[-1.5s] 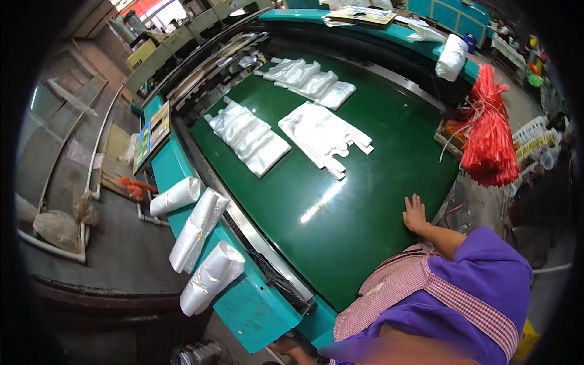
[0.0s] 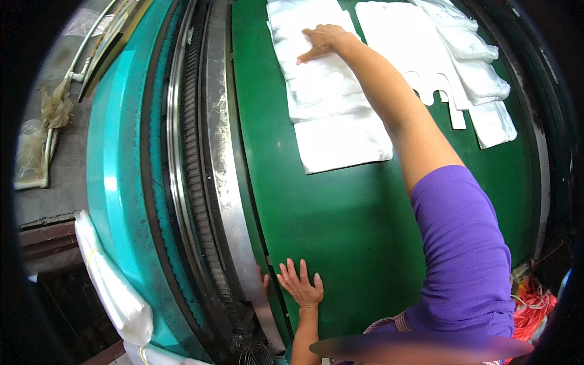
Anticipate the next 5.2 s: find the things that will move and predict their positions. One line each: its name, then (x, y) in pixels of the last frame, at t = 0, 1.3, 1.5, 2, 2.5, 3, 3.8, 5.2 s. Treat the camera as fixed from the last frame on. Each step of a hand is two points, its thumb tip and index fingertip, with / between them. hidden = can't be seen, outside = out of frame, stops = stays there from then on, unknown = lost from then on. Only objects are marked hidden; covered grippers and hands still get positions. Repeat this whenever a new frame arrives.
white plastic bag stack: (494, 125) (494, 125) (494, 125) (470, 130) (479, 172) (422, 276) (416, 279) (415, 270)
white plastic bag stack: (481, 84) (481, 84) (481, 84) (463, 94) (480, 131) (457, 251) (448, 230) (451, 249)
pile of overlapping white plastic bags: (328, 87) (436, 192) (422, 132) (423, 86) stops
left hand: (316, 273)/(301, 259) (433, 156)/(428, 120) (347, 174)/(335, 151) (342, 209)/(334, 186) (343, 206)/(335, 183) (353, 229)/(343, 211) (445, 231)/(461, 203) (385, 319)/(395, 307)
right hand: (300, 66)/(304, 33) (421, 180)/(415, 177) (429, 130)/(422, 138) (432, 19)/(437, 3) (468, 84)/(476, 74) (477, 220)/(489, 211) (444, 239)/(433, 236) (404, 311)/(408, 303)

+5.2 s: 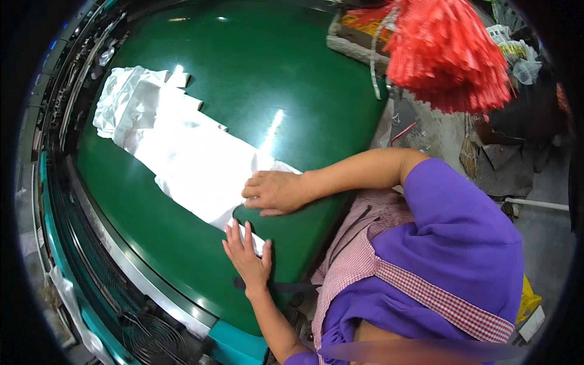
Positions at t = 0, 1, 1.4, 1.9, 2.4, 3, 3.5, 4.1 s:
white plastic bag stack: (214, 178) (241, 203) (248, 219) (252, 222) (251, 222) (250, 226) (290, 244) (297, 239)
left hand: (267, 241)/(247, 222) (293, 261)/(275, 247) (291, 282)/(285, 265) (281, 283)/(284, 274) (301, 258)/(299, 244) (274, 240)/(270, 234) (290, 261)/(289, 249) (301, 267)/(294, 251)
right hand: (264, 216)/(250, 206) (376, 150)/(369, 152) (338, 151)/(333, 155) (335, 213)/(321, 221) (294, 228)/(279, 224) (321, 248)/(295, 236) (312, 219)/(295, 233) (329, 241)/(311, 226)

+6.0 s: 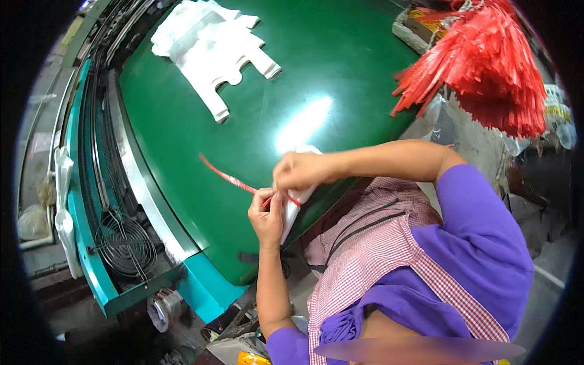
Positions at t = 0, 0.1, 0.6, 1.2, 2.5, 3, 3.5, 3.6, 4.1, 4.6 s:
white plastic bag stack: (297, 192) (291, 187) (266, 194) (162, 188) (162, 194) stops
white plastic bag stack: (215, 53) (215, 53) (215, 53) (213, 74) (264, 155) (264, 153) (296, 194) (293, 188) (309, 187) (311, 189)
red plastic tie string: (251, 189) (256, 210) (245, 187) (166, 181) (162, 185) stops
left hand: (279, 193)/(278, 196) (293, 201)/(290, 204) (213, 201)/(211, 200) (198, 201)/(186, 188) (302, 197)/(302, 184) (289, 187)/(284, 176) (290, 220)/(294, 205) (290, 207)/(293, 196) (311, 218)/(311, 197) (303, 195)/(290, 175)
right hand: (282, 190)/(279, 197) (283, 184)/(272, 187) (275, 195)/(262, 181) (249, 85)/(247, 83) (312, 170)/(292, 160) (312, 193)/(291, 173) (324, 179)/(298, 173) (327, 175)/(307, 185) (344, 208)/(326, 173) (341, 143)/(342, 138)

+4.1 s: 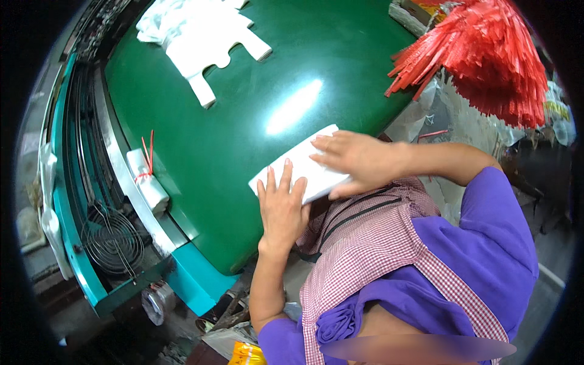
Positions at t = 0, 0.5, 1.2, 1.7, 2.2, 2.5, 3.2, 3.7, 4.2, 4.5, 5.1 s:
white plastic bag stack: (299, 169) (296, 173) (250, 210) (285, 173) (294, 165) (295, 156) (292, 166) (151, 170) stops
red plastic tie string: hidden hidden (299, 157) (258, 151) (271, 150) (275, 140) (279, 150) (147, 157) stops
left hand: (301, 201)/(302, 180) (293, 177)/(279, 156) (253, 227)/(252, 197) (285, 177)/(271, 154) (283, 172)/(276, 157) (280, 161)/(281, 162) (225, 160)/(222, 164) (135, 307)/(133, 307) (145, 249)/(136, 247) (145, 252)/(140, 251) (130, 269)/(130, 282)
right hand: (337, 191)/(318, 154) (333, 121)/(335, 117) (335, 220)/(334, 214) (296, 167)/(289, 171) (301, 173)/(290, 170) (307, 191)/(303, 189) (301, 188)/(287, 182) (176, 155)/(163, 135) (200, 155)/(190, 148) stops

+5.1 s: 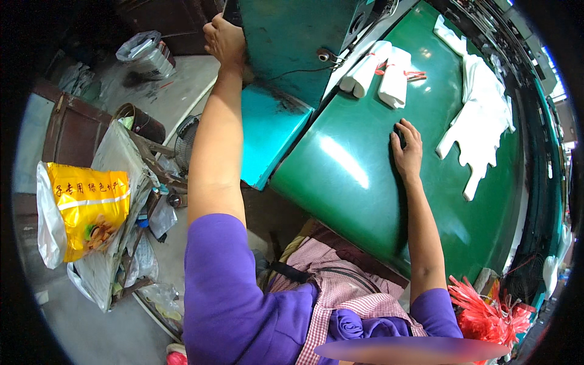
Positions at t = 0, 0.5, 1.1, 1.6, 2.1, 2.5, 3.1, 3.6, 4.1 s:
white plastic bag stack: (478, 132) (478, 132) (478, 132) (478, 132) (478, 132) (478, 132) (450, 187) (449, 213) (439, 207)
smartphone: (231, 11) (209, 11) (213, 11) (219, 10) hidden hidden hidden hidden hidden
left hand: (239, 19)/(215, 16) (234, 9)/(187, 21) (235, 8)/(193, 16) (237, 7)/(201, 9) (232, 47)/(230, 42) (218, 32)/(219, 28) (362, 241)/(396, 224) (395, 217)/(399, 215) (385, 237)/(405, 240)
right hand: (394, 135)/(399, 125) (396, 135)/(400, 125) (390, 148)/(398, 133) (385, 156)/(389, 144) (375, 155)/(381, 146) (378, 152)/(384, 142) (413, 222)/(423, 213) (416, 271)/(420, 263) (403, 232)/(408, 220)

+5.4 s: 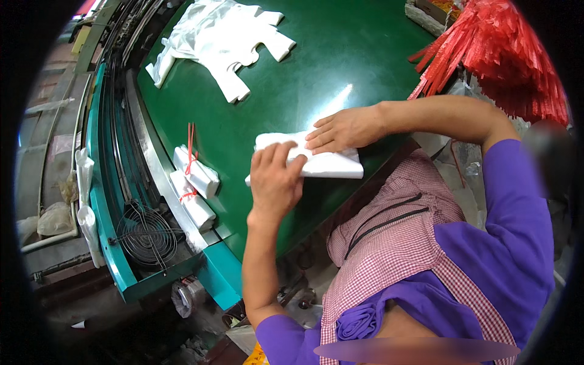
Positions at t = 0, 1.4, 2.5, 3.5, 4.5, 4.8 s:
white plastic bag stack: (308, 157) (297, 208) (331, 163) (198, 165) stops
white plastic bag stack: (230, 41) (230, 41) (230, 41) (230, 41) (271, 101) (282, 122)
red plastic tie string: hidden (335, 100) (287, 158) (199, 155) stops
left hand: (299, 174)/(303, 162) (283, 211)/(291, 189) (301, 169)/(301, 169) (230, 178)/(220, 170) (278, 187)/(281, 158) (287, 218)/(298, 202)
right hand: (337, 151)/(314, 156) (331, 183)/(321, 180) (318, 187)/(323, 190) (226, 102)/(218, 92) (267, 129)/(252, 107) (371, 180)/(331, 153)

